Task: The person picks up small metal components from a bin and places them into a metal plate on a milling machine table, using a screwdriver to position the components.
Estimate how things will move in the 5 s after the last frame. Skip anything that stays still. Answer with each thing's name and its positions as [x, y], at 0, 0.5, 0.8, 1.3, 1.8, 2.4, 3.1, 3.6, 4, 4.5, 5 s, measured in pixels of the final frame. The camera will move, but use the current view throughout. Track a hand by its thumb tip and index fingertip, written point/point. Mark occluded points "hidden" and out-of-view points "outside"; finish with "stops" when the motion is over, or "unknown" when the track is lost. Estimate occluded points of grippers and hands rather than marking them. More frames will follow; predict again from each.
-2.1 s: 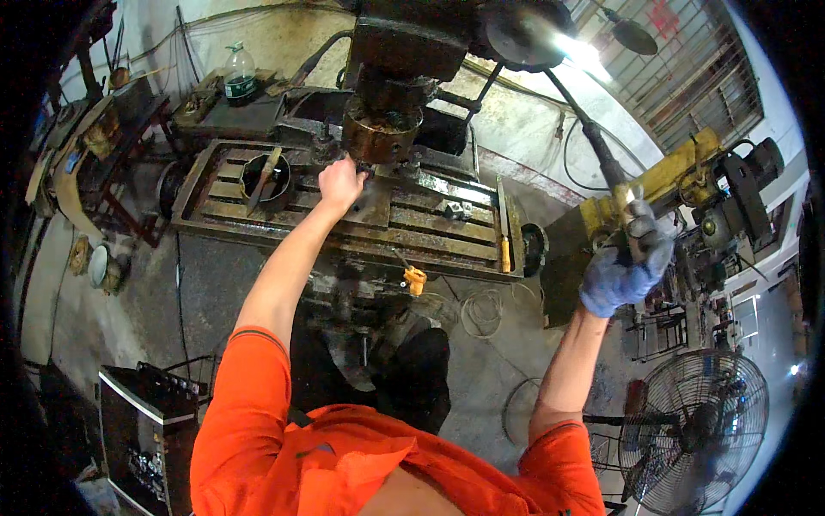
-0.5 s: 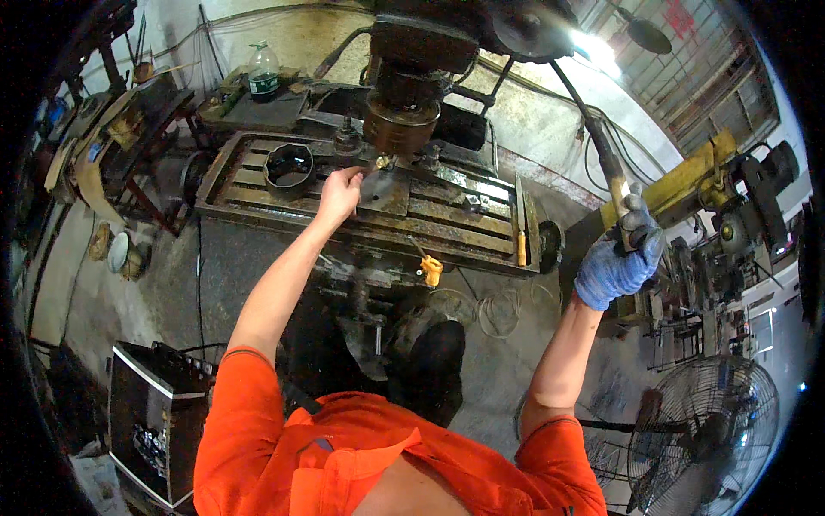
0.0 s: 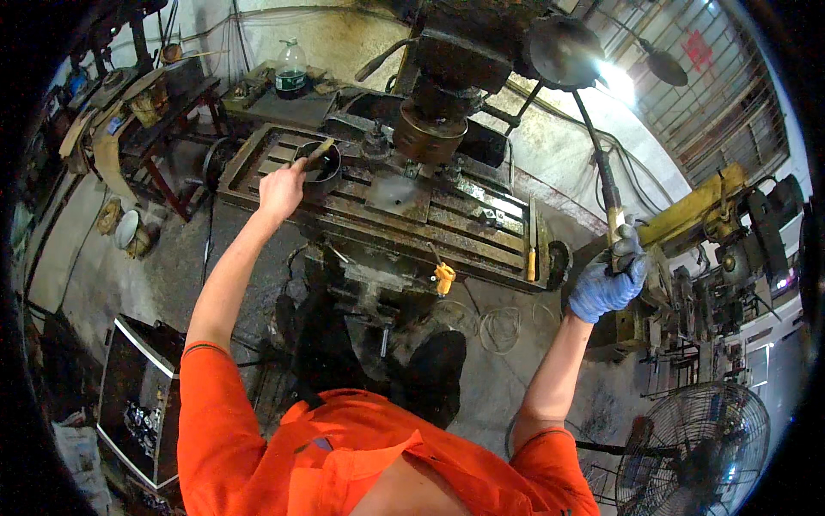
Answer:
orange-handled screwdriver-like tool: [442, 272] [442, 272] [442, 272] [442, 272] [442, 272] [442, 272] [470, 241] [403, 239] [308, 304] [472, 235] [451, 254]
long machine feed lever: [607, 182] [608, 179] [621, 174] [635, 179] [673, 141] [689, 105] stops
small metal component: hidden hidden hidden hidden hidden hidden [132, 369] [189, 273] [239, 276] [360, 213] [400, 188]
left hand: [305, 175]/[304, 159] [204, 214]/[201, 210] [141, 366]/[139, 354] [174, 389]/[173, 385] [166, 397]/[165, 395] [162, 400]/[160, 399] [127, 367]/[129, 369] [195, 283]/[188, 251] [245, 286]/[242, 252] [360, 223]/[366, 199] [396, 195]/[404, 183]
right hand: [638, 255]/[618, 247] [630, 246]/[625, 224] [640, 231]/[651, 226] [666, 232]/[666, 230] [725, 183]/[726, 171] [506, 299]/[506, 292] [454, 273]/[464, 260] [411, 267]/[432, 269] [325, 327]/[350, 323] [464, 264]/[466, 258] [439, 275]/[444, 262]

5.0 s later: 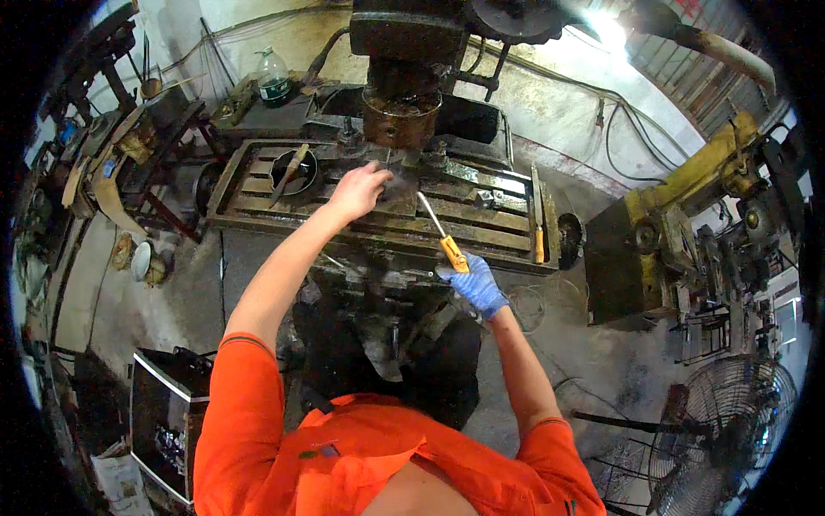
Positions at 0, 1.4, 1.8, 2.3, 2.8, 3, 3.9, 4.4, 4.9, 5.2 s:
orange-handled screwdriver-like tool: [449, 245] [442, 265] stops
long machine feed lever: [690, 37] [690, 37] [693, 80] [621, 132] [616, 145] [610, 149] [619, 152] [639, 147] [691, 86] [689, 66]
small metal component: [385, 182] [391, 161] [398, 160] [392, 162] hidden hidden hidden hidden hidden hidden
small metal component: hidden hidden hidden hidden hidden hidden hidden hidden [173, 412] [140, 377]
left hand: [383, 190]/[388, 176] [389, 167]/[373, 158] [395, 165]/[380, 156] [385, 173]/[377, 160] [229, 246]/[230, 230] [162, 287]/[160, 276] [158, 397]/[153, 397] [190, 420]/[193, 421] [173, 408]/[170, 405] [136, 382]/[136, 373]
right hand: [438, 269]/[444, 254] [541, 217]/[544, 209] [778, 138]/[763, 112] [694, 223]/[670, 207] [675, 228]/[647, 233] [666, 236]/[636, 224] [655, 226]/[634, 222] [682, 215]/[657, 207] [726, 119]/[744, 119] [652, 218]/[649, 196]

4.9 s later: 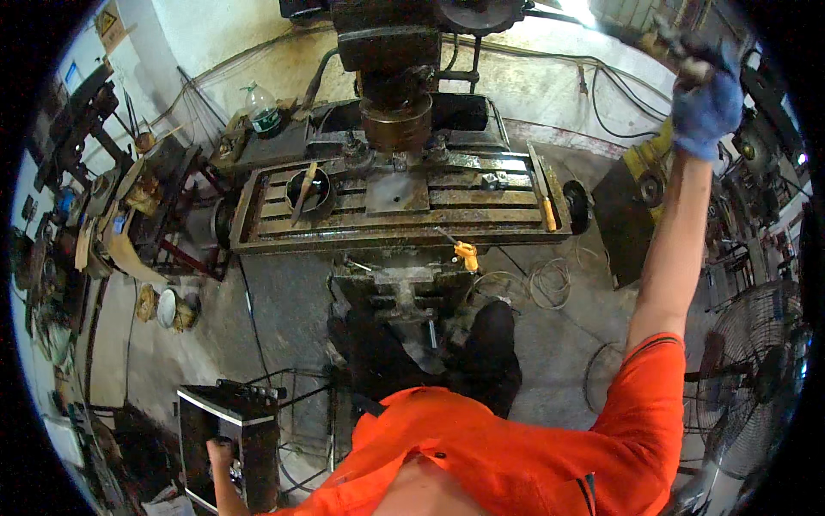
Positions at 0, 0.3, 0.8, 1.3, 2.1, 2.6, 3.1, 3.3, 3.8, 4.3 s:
orange-handled screwdriver-like tool: [463, 250] [463, 250] [466, 245] [307, 332] [434, 220] [423, 271] [462, 234] [464, 248] stops
long machine feed lever: [638, 39] [632, 22] outside outside outside outside outside outside outside [610, 48]
small metal component: [224, 442] [188, 411] [200, 353] [234, 332] [260, 318] [354, 239] [391, 179] [390, 179] [401, 162] [398, 165]
left hand: [224, 439]/[220, 436] [186, 415]/[185, 407] [193, 352]/[197, 349] [226, 328]/[233, 326] [251, 312]/[256, 310] [351, 239]/[350, 228] [389, 189]/[388, 172] [387, 190]/[385, 178] [400, 171]/[387, 162] [397, 172]/[384, 172]
right hand: [683, 58]/[700, 54] [641, 166]/[634, 147] [469, 259]/[475, 254] [358, 338]/[371, 318] [448, 249]/[469, 249] [445, 299]/[466, 289] [463, 254]/[465, 243] [463, 259]/[473, 249] [552, 228]/[557, 216] [701, 86]/[694, 74]

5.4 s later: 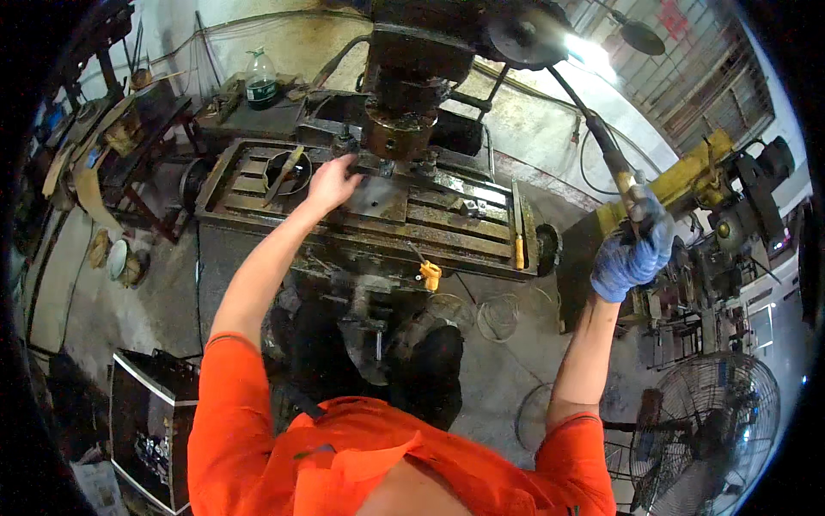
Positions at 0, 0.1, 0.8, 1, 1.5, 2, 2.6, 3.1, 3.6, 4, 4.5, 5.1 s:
wooden-handled brush: [284, 174] [284, 174] [281, 170] [287, 175] [358, 166] [359, 181] [358, 182] [373, 189] [375, 180] [370, 172] [274, 158] [277, 177]
orange-handled screwdriver-like tool: [428, 270] [428, 270] [428, 270] [428, 270] [428, 270] [428, 270] [428, 270] [428, 270] [428, 270] [428, 270] [428, 270] [455, 248]
long machine feed lever: [611, 152] [616, 151] [604, 145] [614, 148] [604, 150] [594, 161] [582, 165] [593, 162] [611, 147] [662, 110] [666, 78] [666, 78]
left hand: [357, 177]/[352, 160] [371, 175]/[363, 159] [278, 199]/[275, 176] [277, 182]/[279, 177] [354, 171]/[354, 166] [338, 188]/[339, 183] [337, 195]/[339, 187] [351, 201]/[354, 192] [353, 193]/[354, 183] [352, 183]/[352, 174] [265, 177]/[263, 164] [243, 210]/[238, 191]
right hand: [667, 222]/[640, 204] [669, 219]/[646, 205] [662, 225]/[636, 210] [670, 225]/[646, 215] [661, 227]/[633, 219] [643, 238]/[616, 227] [622, 239]/[596, 237] [638, 238]/[616, 219] [666, 218]/[642, 198] [722, 139]/[722, 123] [480, 272]/[481, 267] [432, 269]/[452, 254]

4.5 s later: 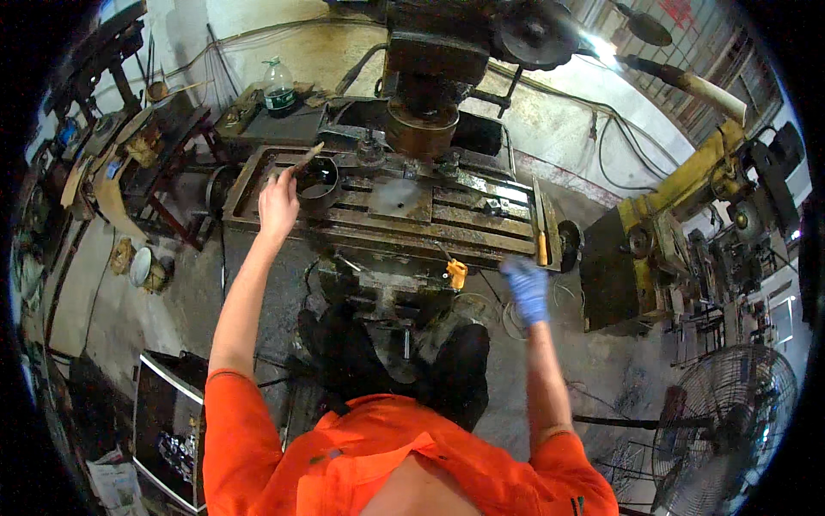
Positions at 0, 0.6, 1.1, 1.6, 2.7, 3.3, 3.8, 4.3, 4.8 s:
wooden-handled brush: [300, 163] [302, 181] stops
orange-handled screwdriver-like tool: [455, 268] [480, 246] [421, 190] [371, 318] [368, 321] [374, 320] [360, 333] [336, 317] [441, 265]
small metal component: hidden hidden hidden hidden [188, 445] [188, 445] [172, 434] [252, 283] [378, 217]
left hand: [292, 181]/[290, 168] [271, 213]/[266, 195] [244, 243]/[238, 227] [317, 265]/[326, 259] [198, 449]/[188, 448] [191, 455]/[187, 446] [169, 429]/[168, 428] [240, 275]/[245, 269] [375, 226]/[388, 203]
right hand: [505, 268]/[505, 263] [459, 266]/[477, 251] [430, 212]/[440, 211] [388, 344]/[410, 337] [381, 352]/[392, 340] [386, 351]/[395, 336] [374, 364]/[380, 346] [352, 344]/[370, 332] [444, 296]/[463, 301]

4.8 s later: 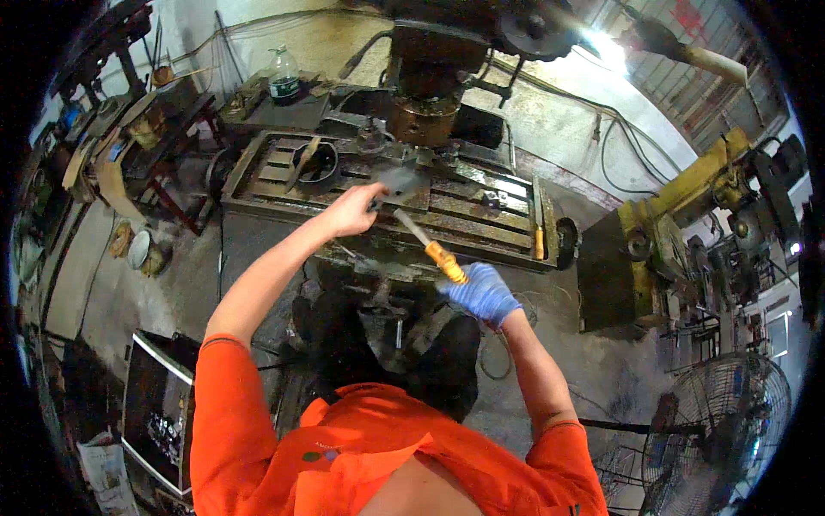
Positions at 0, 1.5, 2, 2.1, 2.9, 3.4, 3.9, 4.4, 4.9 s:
long machine feed lever: [679, 53] [679, 53] [630, 134] [631, 134] [607, 143] [619, 151] [622, 136] [627, 139] [676, 115]
small metal component: [376, 203] [401, 156] [409, 158] [408, 159] hidden hidden hidden hidden hidden
left hand: [373, 212]/[387, 190] [403, 165]/[390, 154] [406, 165]/[393, 160] [406, 165]/[392, 160] [333, 191]/[331, 179] [138, 347]/[134, 344] [179, 415]/[176, 408] [178, 422]/[172, 415] [171, 413]/[168, 408]
right hand: [438, 284]/[457, 291] [702, 130]/[696, 108] [693, 205]/[673, 198] [691, 202]/[669, 191] [650, 212]/[636, 190] [620, 197]/[644, 201] [638, 197]/[650, 195] [663, 201]/[653, 190] [719, 148]/[714, 127]

